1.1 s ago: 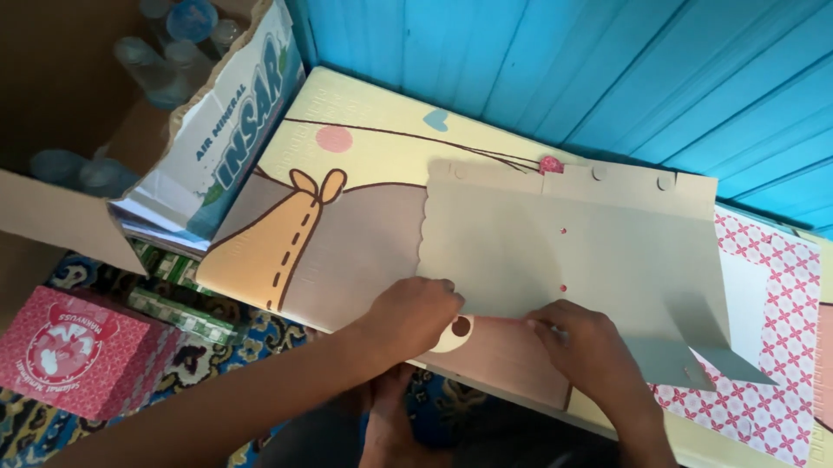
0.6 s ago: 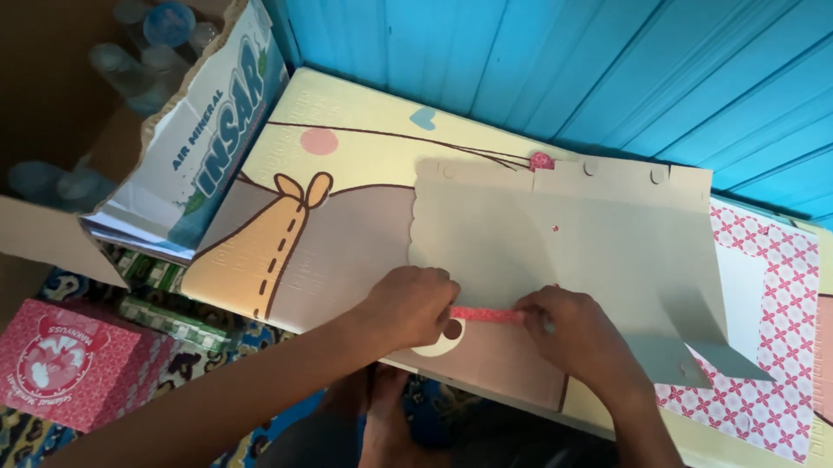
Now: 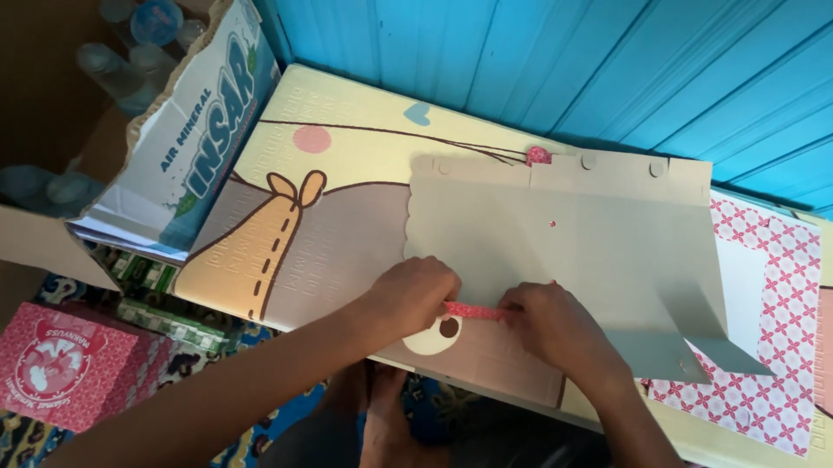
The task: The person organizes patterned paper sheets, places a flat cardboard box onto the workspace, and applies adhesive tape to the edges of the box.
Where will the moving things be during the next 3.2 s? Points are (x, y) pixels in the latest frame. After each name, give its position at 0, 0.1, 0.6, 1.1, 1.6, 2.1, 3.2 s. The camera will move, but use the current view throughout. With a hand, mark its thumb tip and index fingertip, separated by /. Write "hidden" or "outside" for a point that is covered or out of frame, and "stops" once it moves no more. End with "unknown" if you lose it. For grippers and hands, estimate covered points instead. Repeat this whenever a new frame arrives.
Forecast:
left hand: (444, 306)/(441, 304) (445, 312)/(441, 307) (456, 313)/(447, 302) (466, 311)/(454, 301) (459, 317)/(454, 301) (455, 319)/(449, 298) (434, 334)/(419, 326)
right hand: (513, 322)/(502, 311) (508, 325)/(501, 313) (506, 320)/(500, 313) (493, 311)/(487, 306) (494, 313)/(487, 307) (497, 317)/(493, 311) (514, 351)/(504, 332)

